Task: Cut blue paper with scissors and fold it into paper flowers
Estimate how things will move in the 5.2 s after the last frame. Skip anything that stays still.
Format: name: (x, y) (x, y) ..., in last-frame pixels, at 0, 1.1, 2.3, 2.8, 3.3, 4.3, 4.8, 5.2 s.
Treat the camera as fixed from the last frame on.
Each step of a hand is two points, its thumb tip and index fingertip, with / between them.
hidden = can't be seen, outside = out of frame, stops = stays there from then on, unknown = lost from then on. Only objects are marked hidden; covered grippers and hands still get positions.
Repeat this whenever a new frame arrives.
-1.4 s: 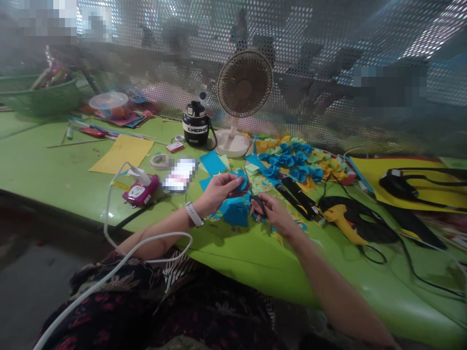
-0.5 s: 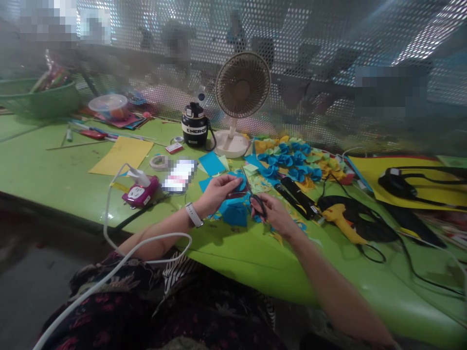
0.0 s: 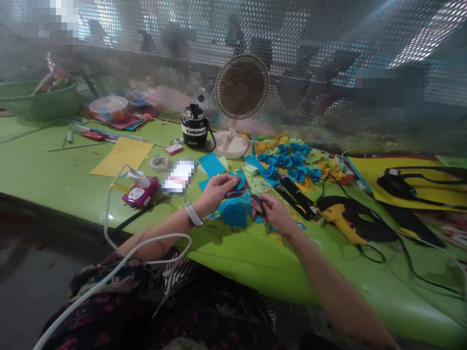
left hand: (250, 176)/(246, 180) (249, 179)/(242, 176) (247, 173)/(243, 173) (246, 174)/(239, 174) (246, 175)/(236, 175) (246, 176)/(236, 177) (249, 177)/(239, 179) (251, 178)/(243, 180)

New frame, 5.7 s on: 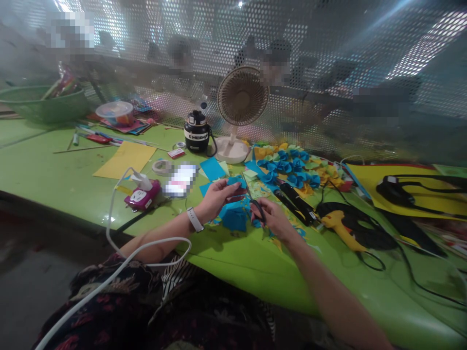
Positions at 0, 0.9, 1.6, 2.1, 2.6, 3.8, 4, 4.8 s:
black-handled scissors: (252, 199) (251, 201) (251, 202) (252, 201) (265, 192) (260, 191) stops
blue paper flower cutout: (236, 183) (236, 183) (235, 183) (234, 181) (233, 182) (249, 193) (249, 194) (254, 194)
left hand: (250, 182)/(245, 184) (248, 180)/(238, 183) (246, 178)/(237, 184) (246, 178)/(237, 183) (247, 179)/(239, 183) (255, 194)/(250, 192) (255, 195)/(251, 193) (243, 209)/(243, 208)
right hand: (254, 202)/(262, 210) (254, 202)/(262, 211) (253, 204)/(263, 213) (253, 204)/(263, 211) (268, 192)/(275, 198) (260, 195)/(261, 198) (259, 195)/(262, 197) (265, 194)/(266, 194)

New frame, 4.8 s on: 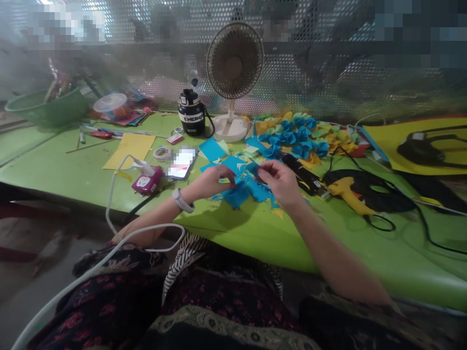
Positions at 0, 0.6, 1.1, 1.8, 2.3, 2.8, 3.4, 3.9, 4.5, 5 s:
blue paper flower cutout: (252, 169) (252, 170) (250, 170) (244, 181) stops
left hand: (243, 186)/(243, 185) (239, 186)/(238, 185) (237, 168)/(240, 167) (248, 179)/(251, 174) (248, 181)/(253, 178) (252, 183)/(254, 176) (251, 181)/(249, 180) (251, 183)/(246, 181) (250, 182)/(246, 181) (247, 181)/(243, 180)
right hand: (262, 167)/(265, 168) (263, 169)/(265, 169) (262, 171)/(265, 171) (255, 181)/(258, 182) (253, 184)/(258, 185) (254, 184)/(258, 184) (257, 180)/(261, 173) (256, 181)/(260, 173) (255, 182)/(257, 173) (264, 174)/(267, 169)

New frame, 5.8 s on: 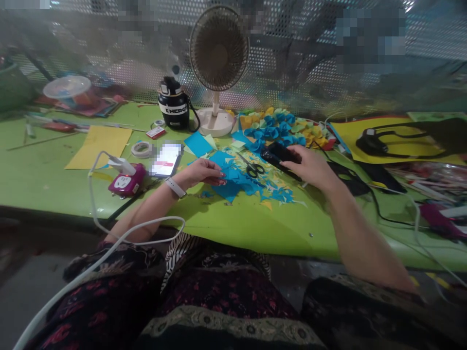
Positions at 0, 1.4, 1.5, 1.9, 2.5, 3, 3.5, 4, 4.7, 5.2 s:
black stapler: (281, 158) (250, 187) (250, 187) (250, 186) (244, 186) stops
left hand: (234, 174)/(229, 173) (238, 176)/(232, 175) (240, 179)/(234, 177) (239, 186)/(234, 184) stops
right hand: (288, 162)/(289, 151) (261, 189)/(252, 180) (261, 189)/(251, 179) (259, 188)/(250, 179) (231, 156)/(232, 154) (232, 159)/(234, 155) (235, 158)/(236, 161) (235, 158)/(236, 164) stops

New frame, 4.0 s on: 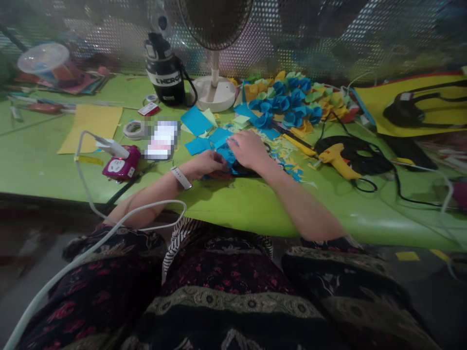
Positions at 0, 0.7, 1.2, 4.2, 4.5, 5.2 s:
blue paper flower cutout: (229, 158) (228, 159) (228, 159) hidden (231, 173) (232, 164)
left hand: (242, 170)/(234, 163) (242, 169)/(234, 163) (240, 168)/(237, 163) (276, 151)/(265, 158) (260, 131)/(265, 128) (242, 170)/(242, 161)

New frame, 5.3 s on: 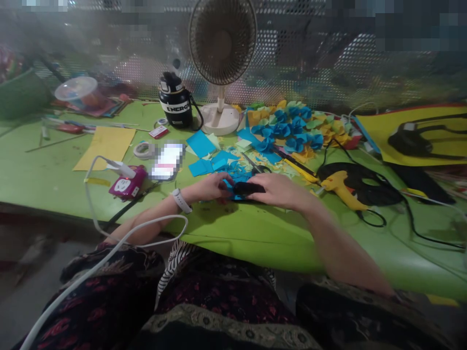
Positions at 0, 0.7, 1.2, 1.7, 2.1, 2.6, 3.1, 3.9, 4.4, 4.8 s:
blue paper flower cutout: (232, 186) (237, 178) (239, 176) (238, 176) (239, 176) (239, 176) (239, 176) (239, 178) (240, 180) (237, 182)
black stapler: (249, 191) (273, 155) (277, 161) stops
left hand: (242, 194)/(241, 185) (243, 178)/(237, 181) (243, 173)/(239, 175) (244, 175)/(240, 177) (243, 175)/(239, 178) (244, 176)/(239, 178) (244, 177)/(239, 179) (246, 180)/(241, 181) (246, 184)/(240, 186) (247, 187)/(239, 186)
right hand: (255, 193)/(253, 188) (279, 157)/(281, 149) (253, 179)/(250, 175) (251, 178)/(250, 177) (252, 178)/(251, 177) (252, 179)/(251, 177) (252, 179)/(250, 178) (249, 184)/(246, 179) (247, 183)/(241, 179) (246, 185)/(242, 182)

